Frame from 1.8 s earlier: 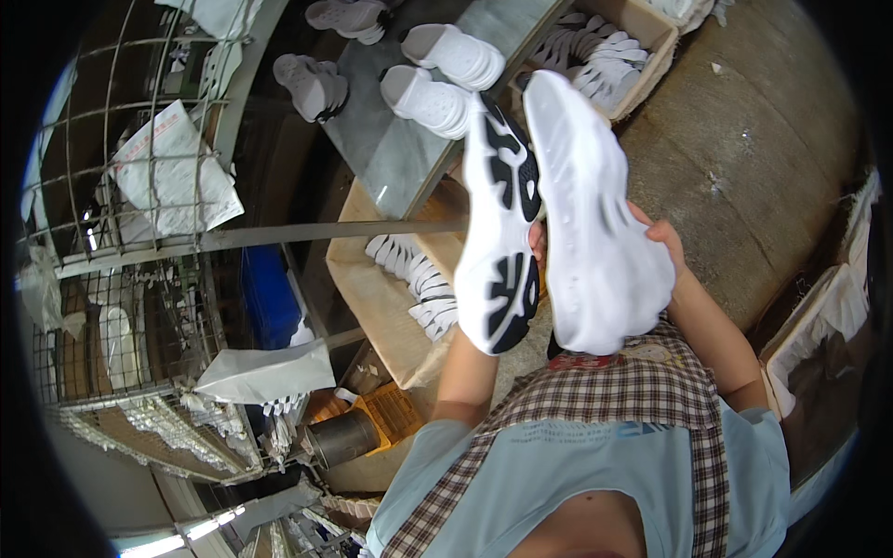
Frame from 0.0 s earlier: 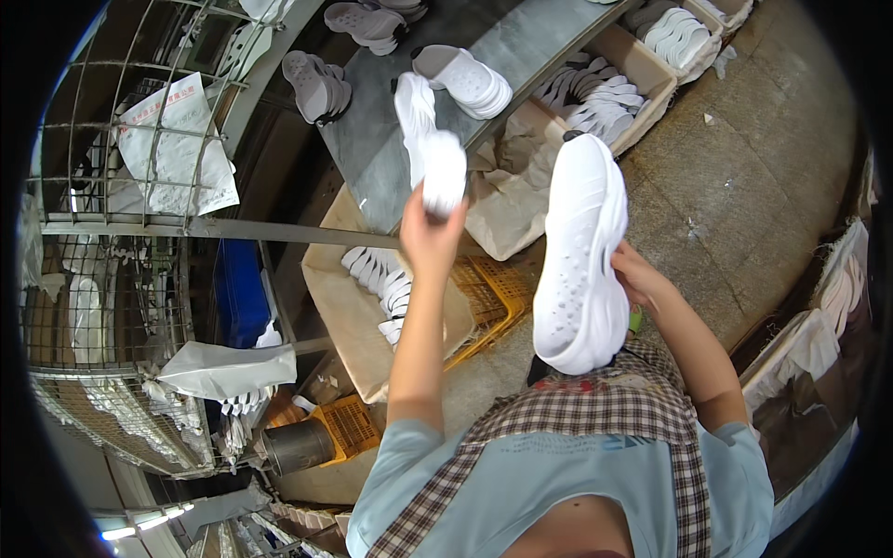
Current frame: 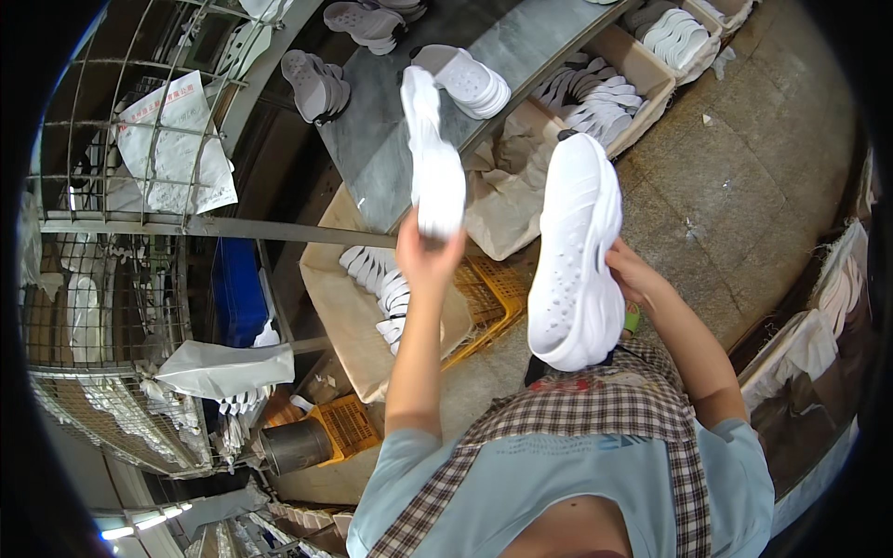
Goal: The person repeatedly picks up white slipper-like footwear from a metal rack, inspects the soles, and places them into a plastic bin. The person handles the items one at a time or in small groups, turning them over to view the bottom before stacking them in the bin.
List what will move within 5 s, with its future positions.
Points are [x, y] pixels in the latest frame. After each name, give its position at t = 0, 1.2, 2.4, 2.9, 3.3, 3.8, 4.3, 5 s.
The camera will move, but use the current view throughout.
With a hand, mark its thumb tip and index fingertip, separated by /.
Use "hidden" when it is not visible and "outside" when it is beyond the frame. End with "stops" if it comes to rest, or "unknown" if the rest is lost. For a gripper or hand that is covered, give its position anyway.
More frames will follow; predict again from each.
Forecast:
stack of white soles with black tread: [576, 251] [355, 328] [386, 285] [376, 282] [376, 282] [376, 282] hidden hidden
small stack of white soles: [433, 153] [344, 320] [375, 275] [367, 272] [367, 272] hidden hidden hidden
small stack of white soles: [465, 80] [465, 80] [465, 80] [465, 80] [465, 80] [465, 80] [440, 99] [442, 98]
stack of white soles with black tread: [402, 7] [402, 7] [402, 7] [402, 7] [402, 7] [402, 7] [402, 7] outside
left hand: [467, 222]/[436, 197] [345, 327]/[335, 316] [392, 275]/[369, 266] [385, 276]/[370, 267] [381, 297]/[376, 285] [473, 111]/[446, 82] [452, 92]/[442, 84] [408, 7]/[416, 9]
right hand: [594, 254]/[589, 229] [359, 305]/[375, 301] [397, 269]/[405, 248] [375, 302]/[379, 290] [455, 329]/[460, 320] [599, 310]/[599, 297] [627, 312]/[630, 302] [616, 250]/[621, 245]

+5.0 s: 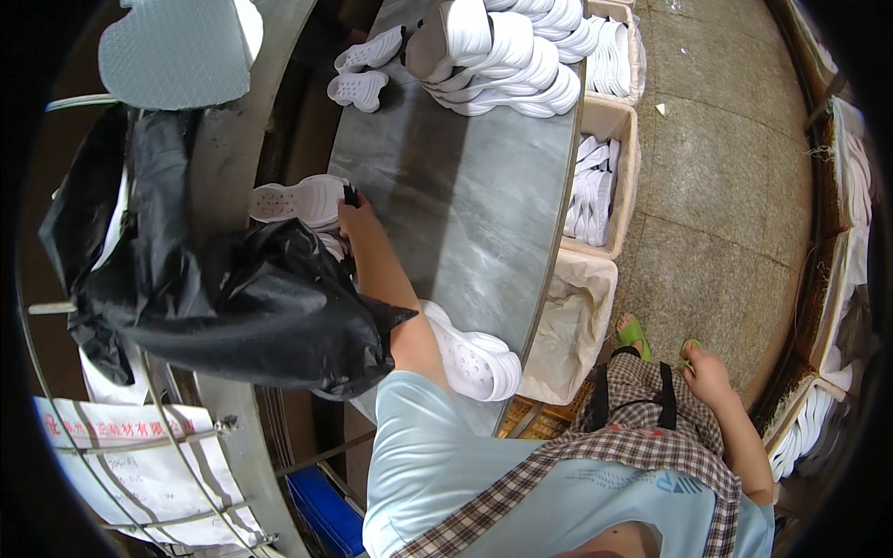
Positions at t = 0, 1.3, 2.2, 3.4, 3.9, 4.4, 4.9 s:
stack of white soles with black tread: [300, 202] [668, 481] [652, 492] [622, 508] [660, 520] [644, 549] [640, 550]
left hand: [332, 202]/[341, 197] [623, 430]/[617, 394] [641, 428]/[665, 425] [599, 472]/[597, 432] [613, 462]/[616, 424] [585, 480]/[614, 435] [570, 503]/[617, 483]
right hand: [685, 367]/[687, 357] [704, 416]/[662, 417] [686, 426]/[654, 444] [673, 483]/[683, 417] [708, 450]/[679, 476] [753, 494]/[703, 448] [714, 480]/[665, 430]

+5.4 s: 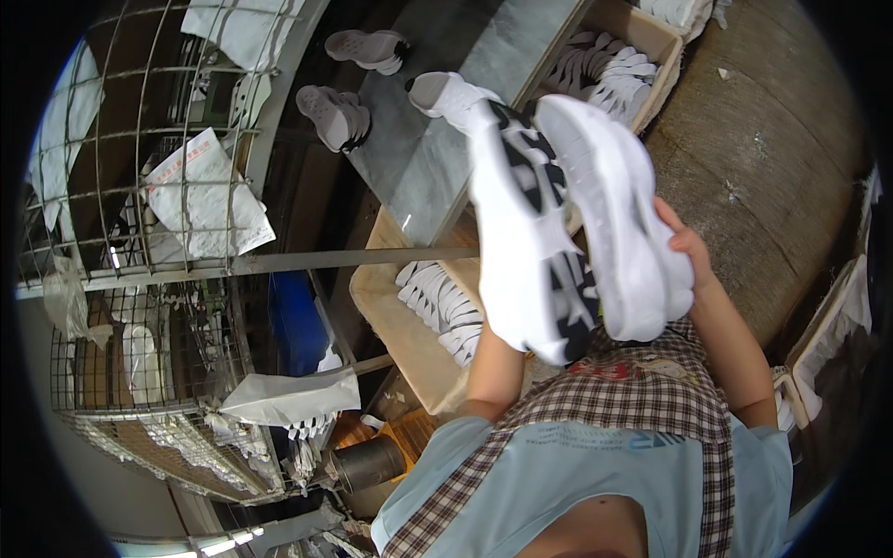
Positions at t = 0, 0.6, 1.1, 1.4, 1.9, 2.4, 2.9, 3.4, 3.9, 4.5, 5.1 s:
small stack of white soles: [449, 98] [449, 98] [449, 98] [449, 98] [463, 114] [481, 341] [390, 382] [387, 291] [424, 266] [413, 270] [413, 270]
stack of white soles with black tread: [579, 223] [630, 196] [589, 221] [603, 229] [635, 235] [526, 323] [419, 360] [389, 256] [419, 236] [412, 246] [412, 246]
left hand: [522, 214]/[554, 199] [490, 212]/[521, 170] [539, 209]/[536, 181] [581, 229]/[567, 187] [507, 153]/[474, 134] [508, 445]/[480, 419] [394, 421]/[387, 392] [419, 291]/[406, 284] [456, 253]/[465, 257] [434, 255]/[415, 257] [478, 315]/[465, 310]
right hand: [670, 244]/[630, 193] [692, 230]/[637, 210] [663, 241]/[625, 197] [647, 230]/[623, 203] [654, 240]/[644, 217] [546, 307]/[540, 289] [435, 339]/[448, 324] [386, 250]/[372, 231] [426, 237]/[406, 234] [428, 240]/[420, 221] [448, 286]/[440, 269]

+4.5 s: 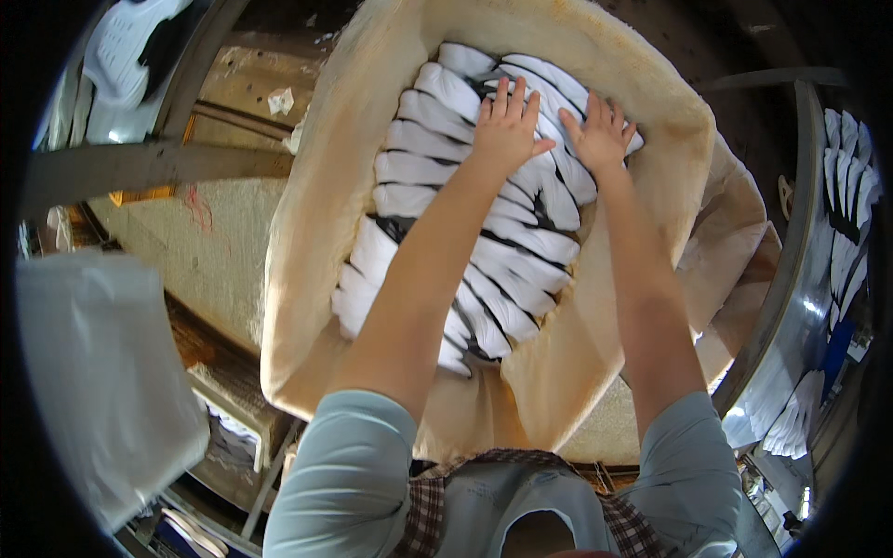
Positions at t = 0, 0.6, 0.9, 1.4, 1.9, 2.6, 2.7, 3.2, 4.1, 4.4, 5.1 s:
stack of white soles with black tread: [854, 265] [854, 265] [854, 265] [854, 265] [854, 265] [842, 219] [845, 224] [758, 471] [694, 529] [674, 519] [655, 526]
left hand: [548, 145]/[535, 96] [455, 272]/[446, 228] [434, 324]/[426, 283] [690, 468]/[721, 449] [832, 261]/[823, 232] [831, 202]/[819, 185] [829, 206]/[819, 193] [706, 480]/[716, 449] [717, 495]/[710, 477] [697, 470]/[679, 468] unknown
right hand: [565, 116]/[596, 93] [492, 194]/[516, 156] [459, 412]/[456, 392] [551, 463]/[551, 462] [501, 472]/[501, 469] [554, 456]/[554, 452] [569, 454]/[567, 450] [714, 454]/[706, 424] [676, 512]/[681, 491] [666, 516]/[656, 490] [652, 515]/[637, 493]

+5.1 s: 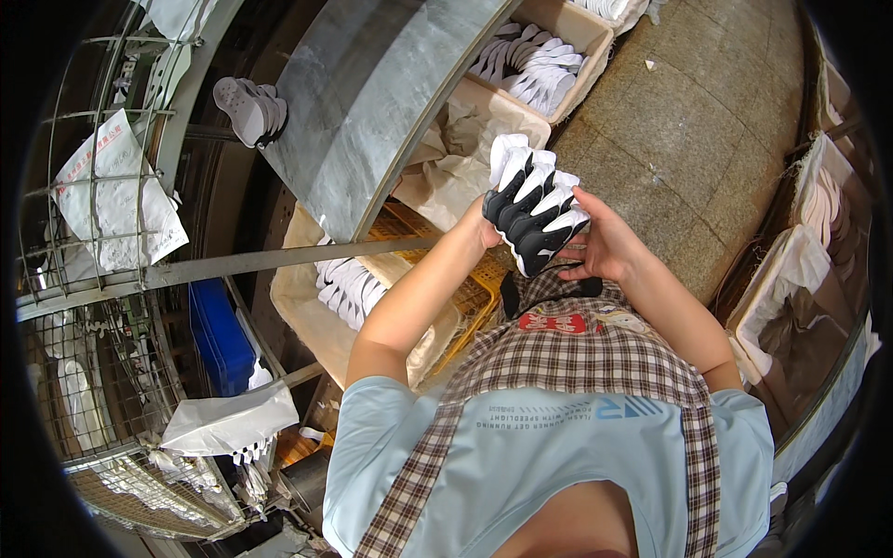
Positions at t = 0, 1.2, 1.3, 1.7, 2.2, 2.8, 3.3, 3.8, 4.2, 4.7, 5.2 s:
stack of white soles with black tread: [534, 205] [561, 167] [563, 167] [546, 157] [529, 156] [573, 131] [564, 130] [530, 123] [446, 126] [369, 67] [370, 65]
stack of white soles with black tread: [250, 110] [250, 110] [250, 110] [250, 110] [250, 110] [250, 110] [250, 110] [250, 110] [250, 110] [250, 110] [272, 124]
right hand: [575, 188]/[556, 209] [592, 141]/[583, 96] [598, 141]/[584, 101] [615, 170]/[591, 134] [647, 159]/[586, 121] [639, 175]/[575, 153] [616, 175]/[563, 163] [603, 168]/[551, 156] [533, 136]/[496, 146] [492, 66]/[482, 73] [596, 173]/[592, 177]

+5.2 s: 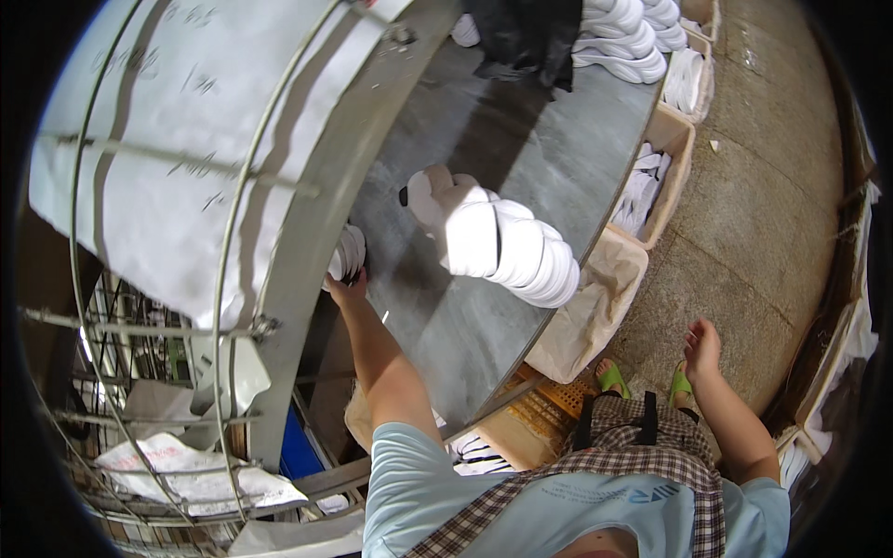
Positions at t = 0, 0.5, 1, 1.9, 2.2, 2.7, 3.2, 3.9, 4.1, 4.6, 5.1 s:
stack of white soles with black tread: [346, 254] [373, 286] [528, 447] [719, 457] [722, 454] [739, 465] [769, 489] [775, 502] [773, 501] [759, 496] [752, 509]
left hand: [324, 271]/[332, 266] [408, 306]/[404, 301] [570, 491]/[528, 463] [659, 370]/[676, 370] [664, 367]/[681, 368] [638, 382]/[647, 349] [648, 404]/[660, 340] [637, 365]/[657, 314] [633, 366]/[654, 316] [628, 380]/[652, 331] [646, 390]/[666, 343]
right hand: [700, 318]/[696, 322] [653, 342]/[648, 342] [563, 393]/[535, 389] [721, 378]/[698, 383] [727, 378]/[705, 383] [743, 388]/[724, 358] [741, 427]/[745, 367] [734, 445]/[755, 380] [732, 448]/[754, 382] [721, 438]/[745, 379] [759, 381]/[723, 365]

